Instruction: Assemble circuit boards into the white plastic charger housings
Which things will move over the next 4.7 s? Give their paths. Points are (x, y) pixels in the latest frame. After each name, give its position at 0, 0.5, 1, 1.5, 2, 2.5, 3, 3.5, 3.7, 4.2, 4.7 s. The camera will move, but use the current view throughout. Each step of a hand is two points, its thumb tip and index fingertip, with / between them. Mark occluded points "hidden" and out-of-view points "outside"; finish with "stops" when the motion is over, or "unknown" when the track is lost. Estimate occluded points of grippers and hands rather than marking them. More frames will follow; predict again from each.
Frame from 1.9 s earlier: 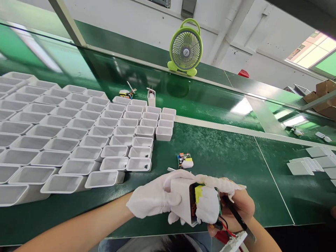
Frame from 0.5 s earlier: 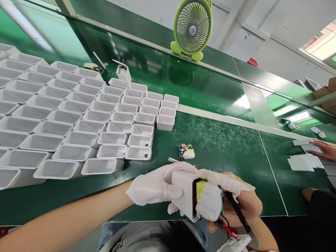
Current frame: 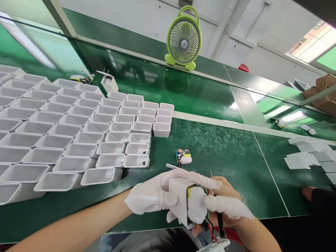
white plastic charger housing: (181, 202) (190, 203) (184, 213) (177, 173) (173, 170) (171, 170) (168, 168) (172, 213) (176, 201) (201, 103) (193, 102)
circuit board with plug cap: (197, 204) (200, 203) (186, 216) (175, 161) (168, 160) (166, 160) (163, 158) (174, 179) (177, 173) (204, 96) (195, 94)
metal tweezers: (220, 219) (223, 224) (227, 184) (230, 160) (234, 222) (212, 224) (238, 182) (211, 173) (202, 171) hidden hidden
left hand: (186, 198)/(212, 182) (184, 203)/(204, 181) (185, 211)/(183, 206) (190, 188)/(184, 167) (190, 183)/(185, 164) (186, 176)/(176, 167) (186, 175)/(177, 172) (190, 198)/(186, 170) (189, 196)/(186, 154) (157, 150)/(153, 147) (148, 146)/(149, 148)

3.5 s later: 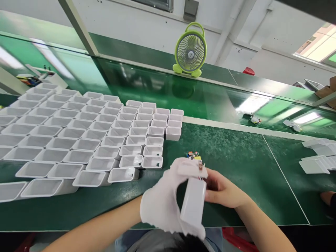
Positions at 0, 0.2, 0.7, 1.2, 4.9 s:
white plastic charger housing: (193, 203) (195, 191) (209, 109) (85, 79) (85, 79)
circuit board with plug cap: (193, 175) (196, 168) (212, 102) (81, 70) (81, 70)
metal tweezers: (223, 173) (214, 171) hidden hidden (233, 205)
white plastic charger housing: (154, 141) (154, 141) (154, 141) (157, 142) (193, 189)
circuit board with plug cap: (194, 157) (194, 157) (194, 157) (193, 160) (204, 187)
left hand: (203, 196)/(198, 171) (202, 195)/(198, 155) (170, 152)/(166, 150) (162, 149)/(162, 150) (197, 194)/(201, 168)
right hand: (205, 196)/(193, 186) (209, 193)/(193, 175) (209, 109)/(211, 113) (205, 163)/(186, 160) (206, 207)/(208, 180)

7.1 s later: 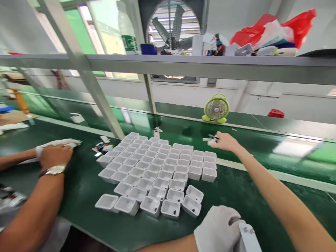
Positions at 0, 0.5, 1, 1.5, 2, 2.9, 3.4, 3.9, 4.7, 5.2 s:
metal tweezers: hidden hidden hidden hidden (282, 216) outside outside outside (274, 245) (278, 249)
white plastic charger housing: hidden (233, 215) (228, 213) (230, 213) (227, 213) (224, 214) stops
circuit board with plug cap: hidden (228, 198) (223, 194) (224, 194) (220, 195) stops
circuit board with plug cap: (214, 141) (243, 200) stops
circuit board with plug cap: (264, 162) (264, 162) (235, 155) (243, 175) (243, 182) stops
right hand: (213, 145)/(218, 143) (247, 199)/(259, 202) (233, 158)/(235, 153) (236, 175)/(241, 169) (288, 205)/(273, 212) (244, 232)/(240, 229) (251, 234)/(251, 235) (245, 230)/(244, 233) (246, 227)/(244, 228) (244, 227)/(243, 228)

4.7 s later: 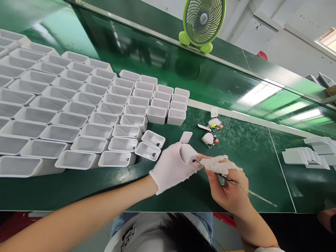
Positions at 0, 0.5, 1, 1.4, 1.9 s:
metal tweezers: (235, 183) (238, 186) (233, 184) (230, 187) (233, 194)
right hand: (209, 168)/(208, 172) (207, 167)/(207, 171) (204, 169)/(203, 171) (205, 169)/(202, 173) (203, 173)/(200, 175)

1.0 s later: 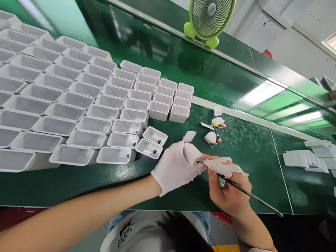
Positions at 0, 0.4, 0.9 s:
metal tweezers: (239, 187) (236, 191) (239, 198)

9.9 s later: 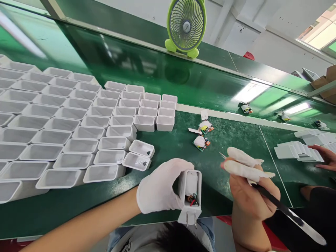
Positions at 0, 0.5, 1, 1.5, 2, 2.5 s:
metal tweezers: hidden (227, 195) (220, 174) (234, 161) (234, 197) (224, 189)
white plastic charger housing: (191, 190) (191, 190) (185, 189) (180, 158) stops
circuit board with plug cap: (191, 188) (192, 188) (185, 178) (175, 139) (177, 143) (176, 143)
left hand: (195, 207)/(193, 168) (197, 207)/(191, 158) (196, 184)/(189, 172) (193, 172)/(181, 166) (194, 172)/(184, 168) (193, 171)/(181, 165)

